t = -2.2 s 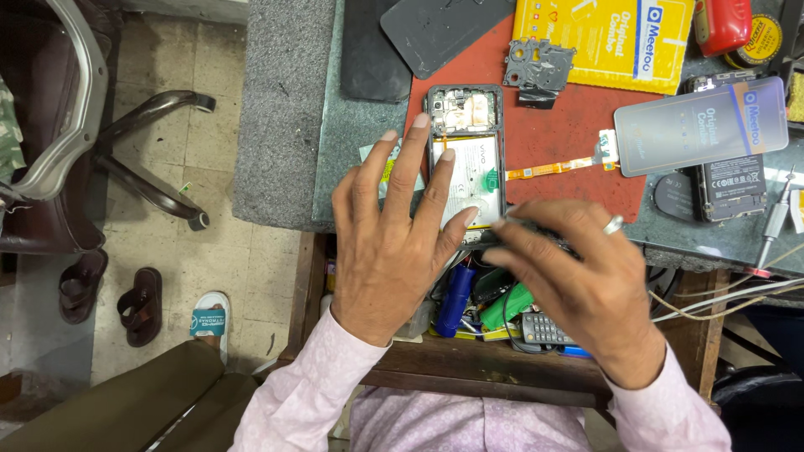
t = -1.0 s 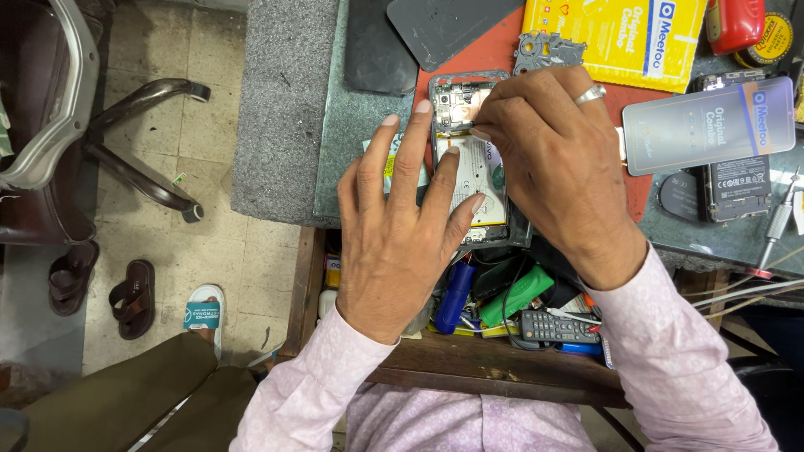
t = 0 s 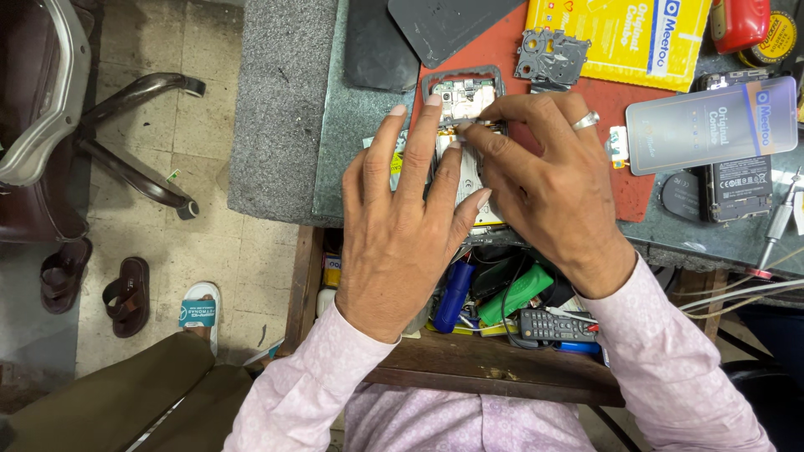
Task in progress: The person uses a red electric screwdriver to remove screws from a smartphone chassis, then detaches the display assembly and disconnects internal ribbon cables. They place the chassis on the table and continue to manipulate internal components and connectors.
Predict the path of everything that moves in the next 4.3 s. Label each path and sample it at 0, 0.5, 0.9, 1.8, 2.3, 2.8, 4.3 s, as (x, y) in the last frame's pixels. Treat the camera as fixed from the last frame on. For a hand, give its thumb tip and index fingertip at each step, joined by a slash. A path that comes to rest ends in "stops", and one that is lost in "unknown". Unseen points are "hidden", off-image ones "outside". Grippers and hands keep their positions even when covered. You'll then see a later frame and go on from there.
left hand: (482, 196)/(446, 149) (486, 196)/(451, 143) (483, 197)/(450, 148) (480, 195)/(447, 141) (480, 193)/(446, 145) (473, 192)/(448, 145) (459, 176)/(445, 134)
right hand: (489, 155)/(468, 128) (490, 149)/(469, 120) (489, 130)/(471, 106) (482, 160)/(454, 124) (490, 168)/(455, 125) (487, 157)/(455, 120) (497, 127)/(493, 111)

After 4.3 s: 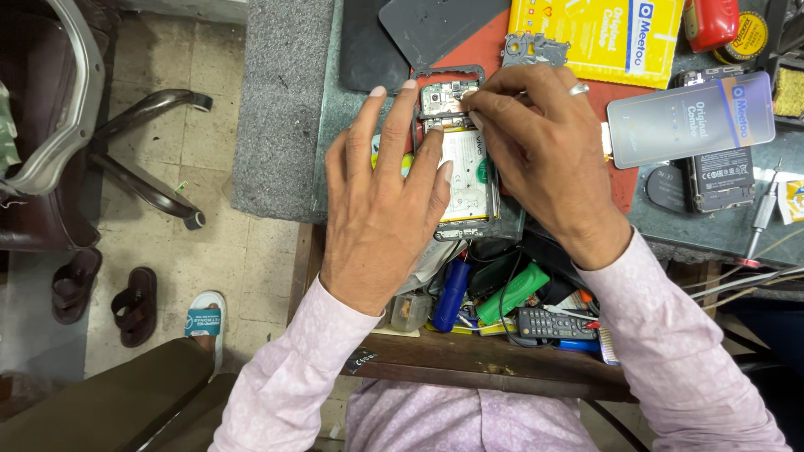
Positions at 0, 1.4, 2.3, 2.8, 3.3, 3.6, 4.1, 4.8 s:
black motherboard cover plate: (535, 51) (535, 51) (535, 51) (535, 51) (529, 75) (525, 80) (505, 90) (450, 104)
left hand: (445, 168)/(431, 128) (445, 161)/(440, 129) (420, 154)/(416, 112) (427, 126)/(420, 61) (424, 113)/(436, 35) (425, 115)/(428, 22) (421, 105)/(410, 15) (419, 101)/(404, 23)
right hand: (481, 121)/(475, 106) (475, 121)/(473, 107) (485, 137)/(477, 119) (548, 94)/(571, 28) (557, 59)/(552, 43) (549, 60)/(544, 46) (525, 70)/(522, 53) (478, 90)/(482, 71)

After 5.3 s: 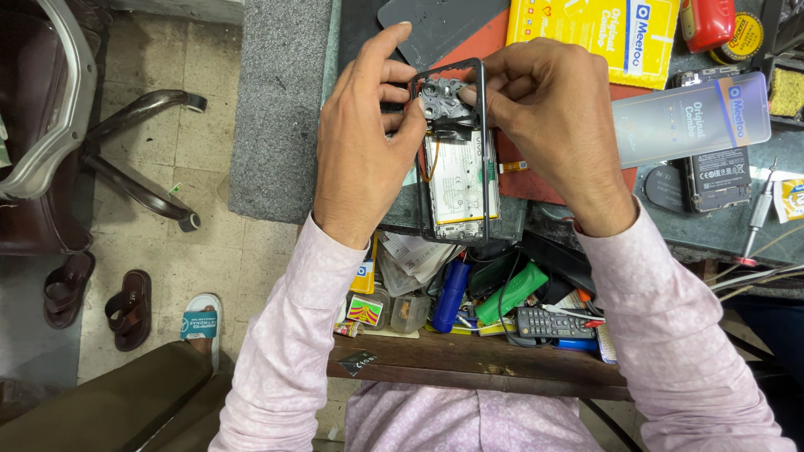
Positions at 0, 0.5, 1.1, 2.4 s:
dark phone outer frame: (451, 151) (444, 149) (433, 163) (418, 164)
left hand: (420, 101)/(404, 24) (418, 103)/(402, 20) (417, 111)/(401, 36) (406, 115)/(409, 60)
right hand: (470, 93)/(482, 76) (502, 83)/(499, 48) (474, 136)/(462, 84) (462, 140)/(452, 92)

